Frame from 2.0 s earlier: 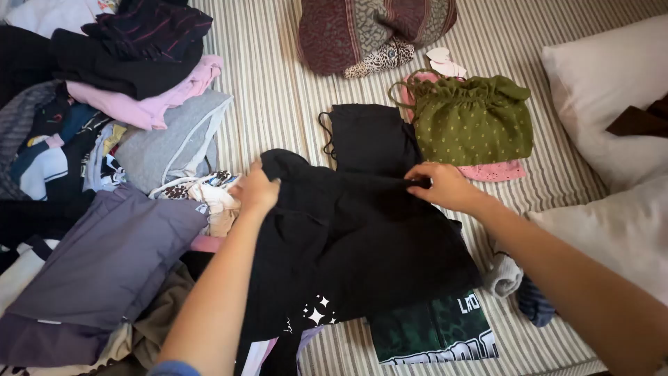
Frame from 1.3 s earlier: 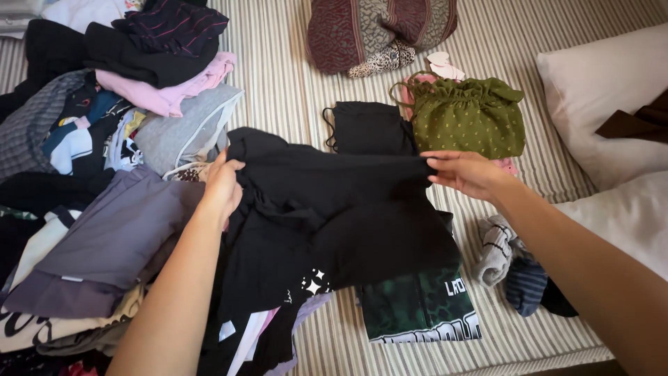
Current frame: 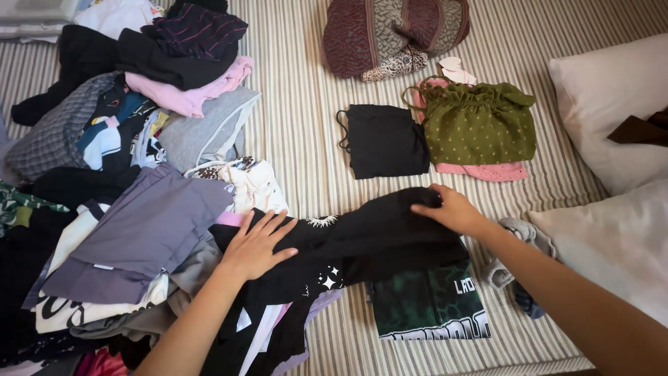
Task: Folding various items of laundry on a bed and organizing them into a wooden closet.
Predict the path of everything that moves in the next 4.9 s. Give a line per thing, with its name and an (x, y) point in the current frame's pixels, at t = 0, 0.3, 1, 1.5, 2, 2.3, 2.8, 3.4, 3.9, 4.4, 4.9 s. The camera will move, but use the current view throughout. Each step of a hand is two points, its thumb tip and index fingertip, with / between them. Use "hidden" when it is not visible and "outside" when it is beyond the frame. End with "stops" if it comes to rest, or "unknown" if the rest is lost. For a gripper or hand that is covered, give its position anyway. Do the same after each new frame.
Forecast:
black sun-and-moon T-shirt: (350, 245) (350, 246) (303, 252) (298, 247) (419, 277) (433, 271) stops
white patterned strappy top: (248, 186) (248, 186) (248, 186) (248, 186) (248, 186) (248, 186) (248, 186) (305, 175) (327, 169) (384, 146) (367, 94)
left hand: (296, 253)/(296, 217) (304, 240)/(295, 208) (282, 253)/(292, 257) (256, 208)/(276, 220) (386, 260)/(394, 251) (352, 249)/(350, 253) (243, 246)/(244, 209) (266, 225)/(241, 212) (329, 173)/(323, 151) (337, 103)/(326, 68) (312, 100)/(325, 84)
right hand: (414, 216)/(430, 193) (423, 198)/(439, 180) (314, 316)/(304, 235) (333, 255)/(314, 218) (440, 253)/(419, 262) (441, 285)/(459, 287) (316, 210)/(326, 195) (346, 177)/(337, 175) (353, 184)/(354, 177) (404, 125)/(394, 109) (393, 116)/(417, 44)

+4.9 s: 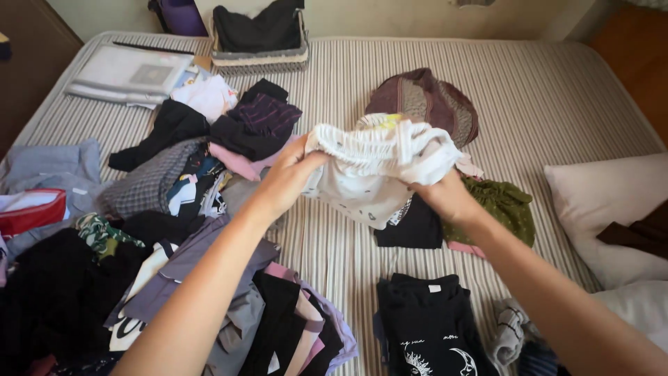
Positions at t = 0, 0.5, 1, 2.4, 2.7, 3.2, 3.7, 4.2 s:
black sun-and-moon T-shirt: (430, 329) (430, 329) (430, 329) (430, 329) (430, 329) (430, 329) (417, 305) (366, 325)
white patterned strappy top: (374, 172) (333, 199) (336, 80) (327, 155) (338, 186) (323, 209) (323, 209) hidden
left hand: (330, 155)/(342, 143) (287, 71)/(331, 86) (288, 107)/(302, 100) (267, 136)/(274, 125) (284, 214)/(292, 204) (308, 233)/(298, 218) (392, 304)/(399, 308) (312, 265)/(319, 253)
right hand: (400, 175)/(424, 118) (391, 65)/(358, 81) outside (386, 132)/(379, 116) (403, 200)/(389, 195) (407, 211)/(405, 197) (425, 298)/(412, 315) (370, 231)/(359, 250)

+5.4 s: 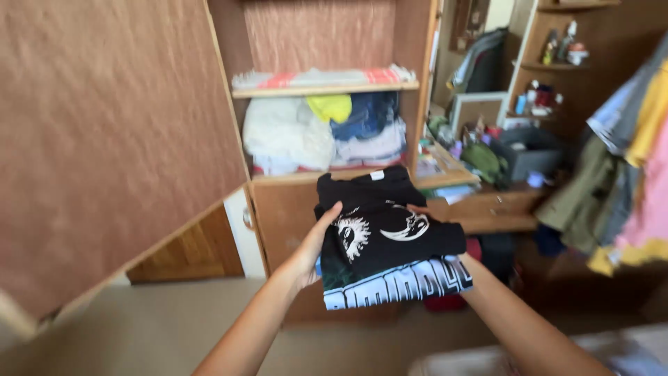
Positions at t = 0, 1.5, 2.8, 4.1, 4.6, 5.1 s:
black sun-and-moon T-shirt: (381, 219) (345, 83) (362, 94) (355, 94) (352, 90) (353, 88)
green jersey with white lettering: (395, 282) (344, 106) (362, 112) (354, 111) (362, 109) (350, 109)
left hand: (339, 206)/(362, 225) (321, 80)/(335, 90) (351, 88)/(351, 98) (344, 89)/(347, 98) (342, 82)/(349, 95) (354, 95)/(357, 87)
right hand: (409, 204)/(391, 212) (359, 79)/(345, 88) (377, 91)/(370, 97) (365, 109)/(363, 88) (345, 101)/(358, 85) (354, 89)/(361, 82)

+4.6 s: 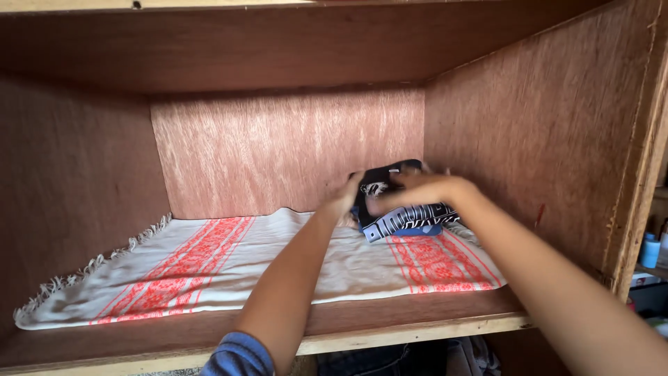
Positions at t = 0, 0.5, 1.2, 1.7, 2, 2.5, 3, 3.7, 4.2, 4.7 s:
black sun-and-moon T-shirt: (382, 185) (390, 184) (402, 179) hidden hidden hidden hidden hidden hidden hidden
green jersey with white lettering: (407, 219) (388, 224) (412, 210) hidden hidden hidden hidden hidden hidden hidden
left hand: (360, 169)/(369, 187) (382, 190)/(382, 175) outside unknown
right hand: (375, 209)/(390, 174) (401, 191)/(405, 172) unknown

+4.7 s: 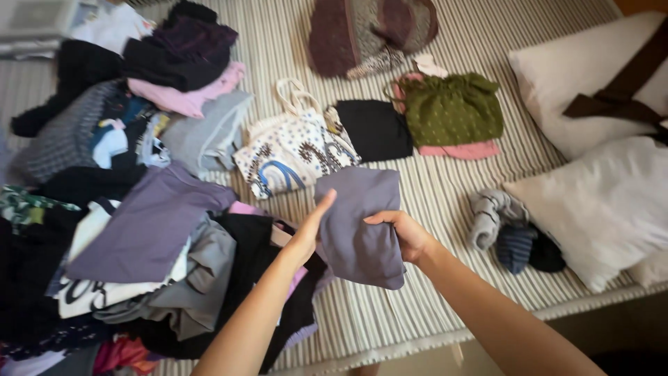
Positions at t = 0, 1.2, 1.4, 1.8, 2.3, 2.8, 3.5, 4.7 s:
folded gray-purple garment: (360, 227) (396, 260) (373, 279) stops
black garment with waistband: (245, 266) (245, 266) (245, 266) (245, 266) (170, 357) (199, 330) (242, 303) (281, 268)
left hand: (334, 196)/(340, 198) (366, 258)/(350, 242) (307, 240)/(299, 222) (213, 286)/(168, 252) (293, 306)/(264, 261) (258, 296)/(248, 287) (241, 214)/(269, 217) (219, 184)/(297, 206)
right hand: (370, 219)/(359, 220) (411, 243)/(427, 218) (378, 237)/(379, 215) (288, 267)/(292, 246) (271, 274)/(284, 260) (310, 238)/(308, 237) (340, 193)/(298, 235) (348, 183)/(340, 197)

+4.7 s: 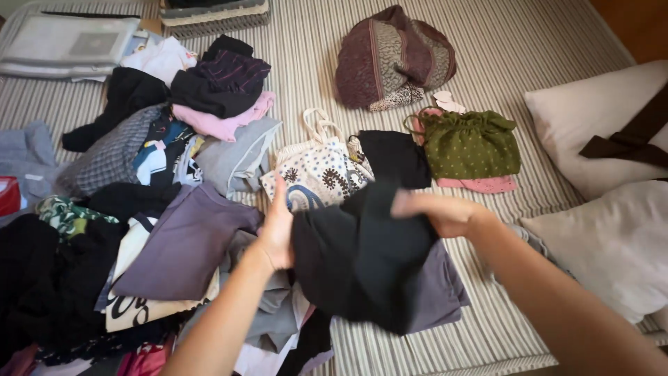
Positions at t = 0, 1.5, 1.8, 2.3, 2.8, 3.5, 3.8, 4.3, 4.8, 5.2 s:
black garment with waistband: (360, 259) (406, 212) (408, 208) (385, 202) (352, 167) (341, 188) (333, 184) stops
plain gray garment: (261, 303) (261, 303) (261, 303) (261, 303) (261, 303) (261, 303) (261, 303) (283, 313) hidden (360, 260)
left hand: (280, 179)/(349, 207) (313, 164)/(376, 180) (327, 164)/(367, 179) (356, 207)/(350, 164) (298, 172)/(292, 148) (315, 219)/(300, 212) (329, 240)/(301, 228) (312, 262)/(314, 254) (366, 276)/(394, 267) (255, 239)/(266, 233)
right hand: (399, 189)/(386, 203) (462, 177)/(431, 182) (441, 191)/(426, 192) (423, 208)/(419, 168) (400, 165)/(396, 151) (362, 217)/(363, 189) (335, 255)/(335, 256) (349, 249)/(344, 282) (430, 214)/(380, 216) (450, 241)/(440, 235)

